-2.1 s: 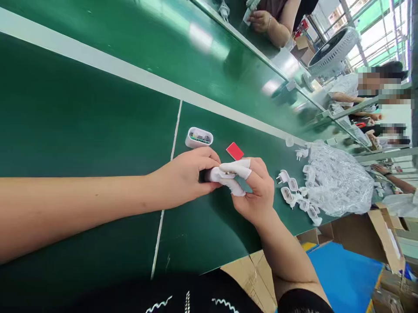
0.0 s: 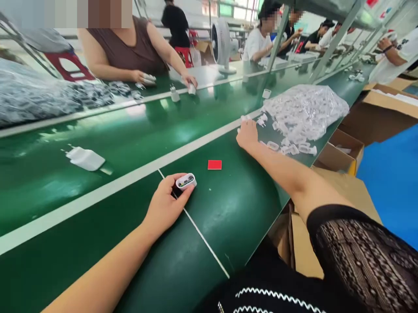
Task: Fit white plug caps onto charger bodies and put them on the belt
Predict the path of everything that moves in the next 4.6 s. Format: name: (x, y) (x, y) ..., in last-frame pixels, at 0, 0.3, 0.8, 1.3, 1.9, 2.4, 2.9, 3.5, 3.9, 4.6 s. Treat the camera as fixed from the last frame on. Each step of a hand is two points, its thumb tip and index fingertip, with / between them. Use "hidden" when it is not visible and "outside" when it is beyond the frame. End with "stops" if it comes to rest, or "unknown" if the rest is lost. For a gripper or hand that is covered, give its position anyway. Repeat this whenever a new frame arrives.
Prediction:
white charger body: (185, 183) (185, 185) (182, 185) (182, 185) (186, 185) (185, 184) (177, 191) (176, 191) (183, 188) (169, 182)
white two-pin plug cap: (245, 121) (240, 117) (158, 171) (158, 177) (174, 164) (170, 170) (151, 195) (163, 192) (176, 188) (165, 173)
left hand: (195, 187)/(188, 178) (193, 187)/(190, 178) (188, 186)/(181, 173) (174, 181)/(177, 177) (191, 190)/(184, 177) (192, 188)/(190, 182) (190, 188)/(190, 184) (192, 187)/(189, 185) (194, 186)/(190, 187) (181, 181)/(178, 174)
right hand: (241, 131)/(242, 122) (238, 123)/(238, 117) (181, 173)/(172, 160) (177, 178)/(173, 158) (193, 166)/(188, 156) (184, 167)/(188, 152) (186, 180)/(173, 181) (195, 178)/(180, 180) (199, 180)/(183, 179) (216, 168)/(209, 166)

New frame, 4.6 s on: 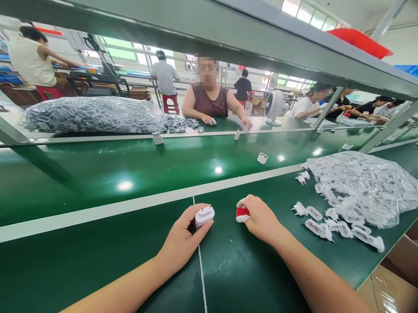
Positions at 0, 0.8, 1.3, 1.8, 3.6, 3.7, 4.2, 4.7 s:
white charger body: (203, 218) (198, 216) (196, 224) (196, 228) hidden (149, 191) stops
white two-pin plug cap: (206, 212) (201, 206) (197, 218) (194, 223) hidden (144, 187) stops
small red card: (242, 212) (225, 216) (216, 223) (208, 228) (233, 227) stops
white charger body: (263, 158) (263, 158) (263, 158) (263, 158) (263, 158) (263, 158) (203, 175) (230, 257)
right hand: (245, 215)/(239, 210) (216, 232)/(219, 214) (218, 233)/(216, 222) (213, 233)/(204, 232) (302, 214)/(307, 204) (298, 209)/(298, 197) (283, 200)/(282, 188) (275, 191)/(266, 183)

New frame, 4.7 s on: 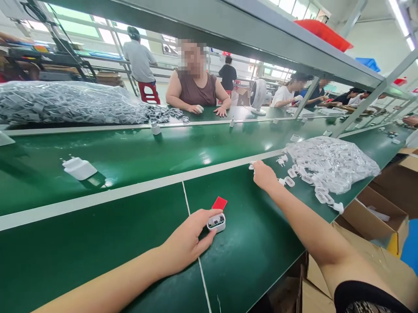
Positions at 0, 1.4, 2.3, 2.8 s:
white charger body: (216, 223) (201, 216) stops
white two-pin plug cap: (253, 166) (204, 211) stops
left hand: (212, 228)/(221, 213) (210, 219)/(210, 215) stops
right hand: (256, 172)/(249, 166) (208, 211)/(200, 204) (207, 210)/(201, 209) (212, 209)/(204, 210)

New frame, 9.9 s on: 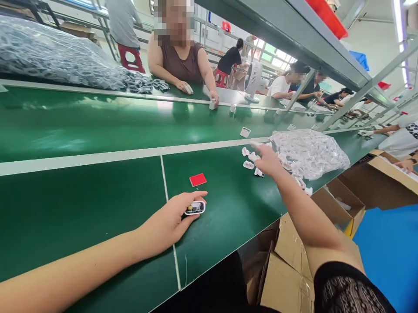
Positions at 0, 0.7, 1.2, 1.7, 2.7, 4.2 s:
white charger body: (195, 208) (152, 200) (160, 198) (156, 203) (156, 204) (96, 171)
white two-pin plug cap: (253, 157) (157, 153) (156, 186) (150, 198) (156, 198) (90, 163)
left hand: (199, 212)/(205, 196) (184, 203)/(185, 197) (184, 204)/(186, 194) (179, 202)/(182, 202) (182, 203)/(184, 201) (160, 182)/(159, 168)
right hand: (254, 159)/(250, 145) (197, 163)/(204, 150) (185, 188)/(186, 179) (183, 193)/(165, 191) (190, 191)/(180, 197) (195, 187)/(192, 180)

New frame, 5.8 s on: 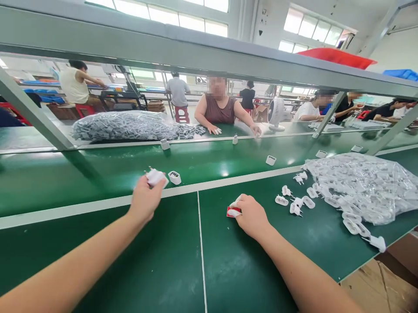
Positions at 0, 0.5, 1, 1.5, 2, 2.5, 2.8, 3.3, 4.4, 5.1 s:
white charger body: (157, 179) (144, 173) (128, 184) (128, 184) hidden hidden hidden hidden hidden hidden
white two-pin plug cap: (152, 175) (138, 170) (122, 180) (122, 180) hidden hidden hidden hidden hidden hidden
white charger body: (174, 177) (174, 177) (192, 199) (210, 223) (204, 228) (202, 229) (201, 231) (197, 209) (153, 176) (153, 176)
white two-pin plug cap: hidden hidden (262, 190) (224, 208) (203, 223) (203, 226) (206, 226) (203, 204) (148, 171) (148, 171)
white charger body: (270, 160) (270, 160) (270, 160) (270, 160) (270, 160) (270, 160) (270, 160) (270, 160) (207, 168) (224, 229)
white two-pin plug cap: hidden hidden hidden hidden hidden hidden hidden hidden (251, 199) (223, 221)
left hand: (167, 178)/(163, 178) (159, 167)/(135, 166) unknown
right hand: (236, 212)/(230, 209) (249, 203)/(251, 190) (262, 196)/(258, 187) (224, 225)/(224, 200) (219, 221)/(210, 212) (217, 222)/(210, 222) (219, 222)/(213, 221) (257, 224)/(253, 205) (249, 201)/(250, 196) (228, 221)/(225, 215)

